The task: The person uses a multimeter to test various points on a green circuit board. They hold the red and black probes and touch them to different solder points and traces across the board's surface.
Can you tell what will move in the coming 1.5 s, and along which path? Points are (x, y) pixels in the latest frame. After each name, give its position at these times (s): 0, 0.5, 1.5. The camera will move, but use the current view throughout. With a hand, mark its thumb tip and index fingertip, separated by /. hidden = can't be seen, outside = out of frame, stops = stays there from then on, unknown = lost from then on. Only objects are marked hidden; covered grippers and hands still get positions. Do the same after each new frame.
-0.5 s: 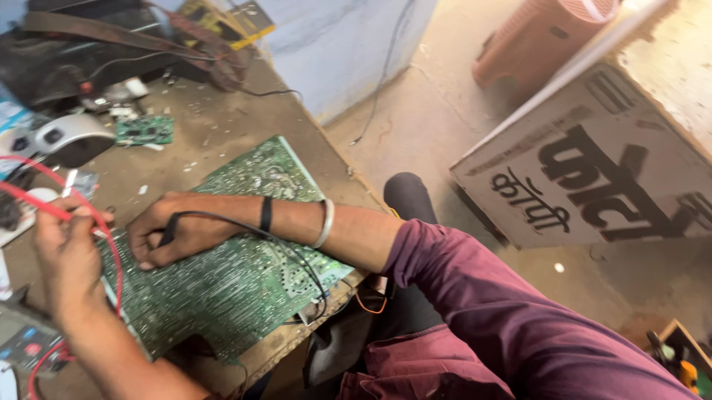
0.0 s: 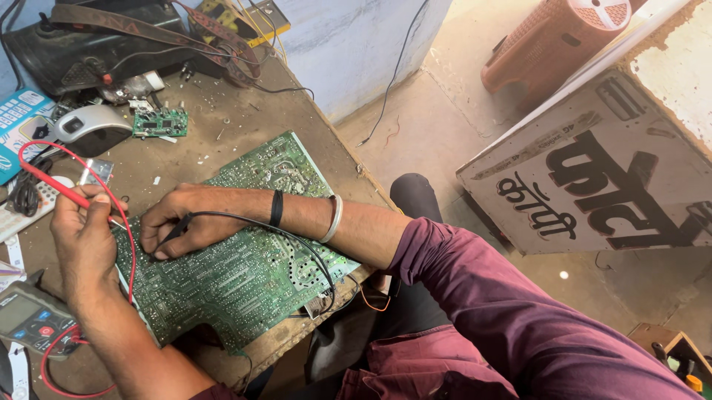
red multimeter probe: (69, 193) (50, 186) (61, 218)
left hand: (104, 198)/(101, 191) (103, 193)/(94, 194) (45, 221)/(45, 213)

